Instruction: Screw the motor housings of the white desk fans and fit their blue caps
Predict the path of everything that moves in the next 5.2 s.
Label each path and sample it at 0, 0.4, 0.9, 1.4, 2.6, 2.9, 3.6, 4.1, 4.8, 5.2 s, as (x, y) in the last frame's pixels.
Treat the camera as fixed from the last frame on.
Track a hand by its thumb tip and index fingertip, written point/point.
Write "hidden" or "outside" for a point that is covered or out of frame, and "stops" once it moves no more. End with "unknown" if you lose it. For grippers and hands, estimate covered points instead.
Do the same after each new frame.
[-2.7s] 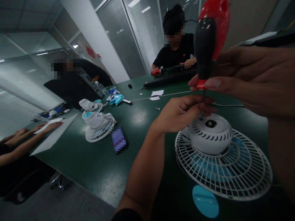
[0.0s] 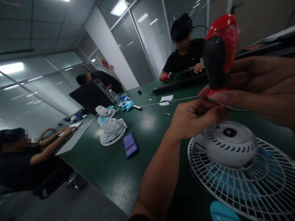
red and black screwdriver: (220, 61) (233, 56) (217, 63) (214, 65) (223, 58) (224, 58) (216, 60) (225, 59) (225, 59) (217, 62)
left hand: (232, 110)/(223, 113) (235, 114)/(225, 116) (236, 111)/(220, 110) (228, 112)/(229, 113) (236, 112)/(223, 114) (240, 114)/(219, 115) (237, 115)/(221, 115) (233, 114)/(224, 115) (236, 111)/(220, 113) (233, 115)/(230, 118)

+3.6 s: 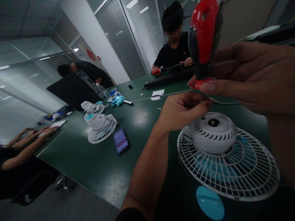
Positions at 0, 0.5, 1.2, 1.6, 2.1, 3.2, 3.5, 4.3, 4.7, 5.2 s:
red and black screwdriver: (204, 47) (213, 44) (213, 45) (205, 48) (221, 46) (213, 46) (203, 48) (208, 50) (210, 50) (213, 44)
left hand: (221, 105)/(207, 106) (218, 104)/(210, 106) (221, 101)/(206, 105) (218, 106)/(215, 109) (226, 102)/(211, 108) (219, 100)/(208, 106) (219, 100)/(209, 103) (214, 102)/(207, 104) (219, 106)/(205, 103) (224, 107)/(202, 109)
right hand: (198, 89)/(196, 63) (206, 84)/(195, 64) (198, 89)/(199, 65) (204, 86)/(193, 65) (200, 90)/(193, 69) (203, 87)/(191, 74) (197, 91)/(190, 71) (200, 89)/(190, 74) (195, 95)/(206, 69) (205, 75)/(192, 69)

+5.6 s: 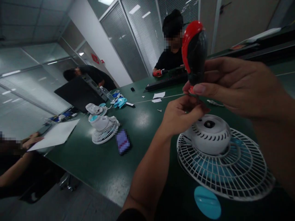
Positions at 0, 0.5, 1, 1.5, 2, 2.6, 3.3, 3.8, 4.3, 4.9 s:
red and black screwdriver: (195, 60) (204, 61) (191, 64) (195, 69) (184, 72) (191, 69) (200, 65) (191, 66) (200, 67) (198, 70)
right hand: (190, 89)/(187, 73) (188, 93)/(186, 76) (193, 77)/(183, 79) (180, 96)/(190, 61) (184, 93)/(183, 84) (192, 82)/(180, 81) (183, 96)/(186, 81) (188, 96)/(189, 79) (202, 81)/(182, 75) (193, 86)/(190, 73)

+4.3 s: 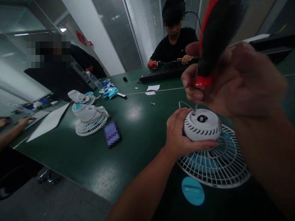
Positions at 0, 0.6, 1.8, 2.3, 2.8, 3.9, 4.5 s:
red and black screwdriver: (214, 42) (210, 48) (229, 38) (211, 39) (213, 38) (229, 37) (233, 39)
right hand: (218, 57)/(187, 56) (203, 65)/(196, 54) (201, 83)/(214, 54) (191, 94)/(199, 65) (213, 62)/(190, 65) (198, 76)/(212, 54) (208, 54)/(224, 35)

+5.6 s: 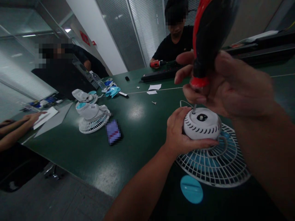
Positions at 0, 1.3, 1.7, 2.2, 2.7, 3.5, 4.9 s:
red and black screwdriver: (208, 43) (196, 46) (210, 43) (223, 41) (211, 44) (218, 42) (216, 41)
right hand: (211, 54)/(183, 62) (199, 75)/(185, 70) (194, 85)/(193, 62) (189, 87)/(198, 65) (198, 78)/(200, 67) (202, 67)/(201, 57) (203, 65)/(209, 46)

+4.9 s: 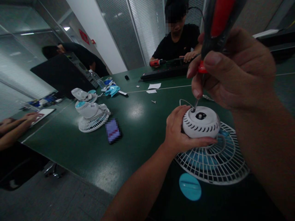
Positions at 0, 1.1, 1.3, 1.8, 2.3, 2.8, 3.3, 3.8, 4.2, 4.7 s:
red and black screwdriver: (216, 36) (271, 133) (274, 131) (278, 130) (276, 114) (213, 103) stops
round blue cap: (190, 187) (194, 191) (199, 194) (213, 107) (214, 116) (209, 115) (207, 117) (213, 119) (216, 115) (211, 117)
left hand: (218, 148)/(191, 108) (195, 195)/(187, 181) (198, 196)/(190, 182) (216, 105)/(199, 108) (210, 113)/(199, 114) (210, 113)/(199, 115) (199, 113)/(207, 112) (216, 116)/(202, 113) (216, 110)/(199, 120) (204, 113)/(211, 114)
right hand: (203, 60)/(209, 41) (255, 126)/(258, 112) (257, 126)/(260, 111) (257, 132)/(259, 113) (245, 128)/(236, 114) (197, 137)/(207, 110) (192, 138)/(203, 110) (194, 138)/(204, 112) stops

